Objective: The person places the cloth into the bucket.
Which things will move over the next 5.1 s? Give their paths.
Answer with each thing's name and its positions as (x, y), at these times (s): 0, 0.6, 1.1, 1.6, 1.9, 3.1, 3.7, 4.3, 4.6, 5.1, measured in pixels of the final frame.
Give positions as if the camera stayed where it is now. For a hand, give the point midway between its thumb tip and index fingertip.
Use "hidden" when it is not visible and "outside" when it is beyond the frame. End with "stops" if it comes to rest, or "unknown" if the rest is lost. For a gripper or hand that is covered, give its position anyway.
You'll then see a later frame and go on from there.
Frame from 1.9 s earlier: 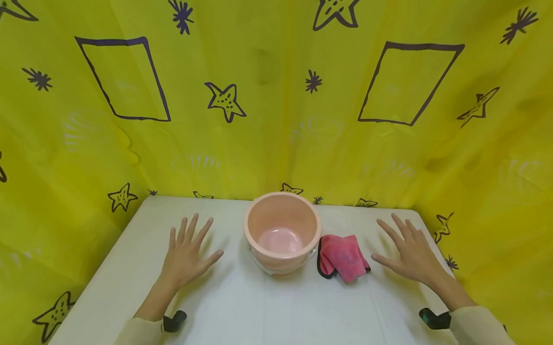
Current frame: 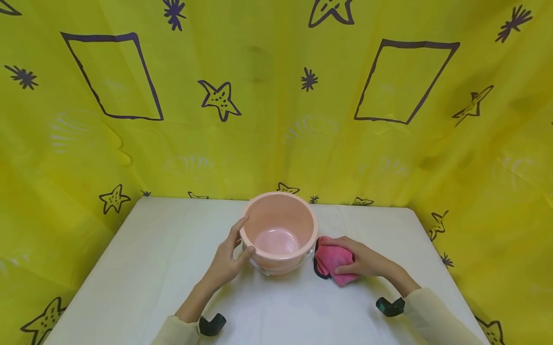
pink cloth with black trim: (335, 260) (336, 258) (348, 244) (353, 222) (352, 209) (291, 208) (270, 228) (267, 231) (269, 235) (272, 241)
right hand: (332, 258) (337, 256) (348, 244) (352, 223) (352, 210) (288, 208) (264, 230) (261, 234) (261, 236) (265, 232)

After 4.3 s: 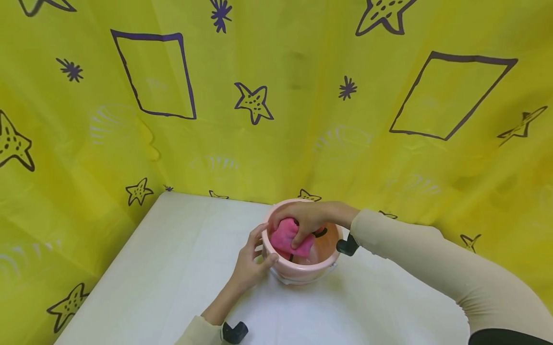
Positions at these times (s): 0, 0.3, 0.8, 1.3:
pink cloth with black trim: (292, 239) (294, 243) (298, 250) (298, 250)
right hand: (286, 241) (286, 244) (290, 239) (295, 233)

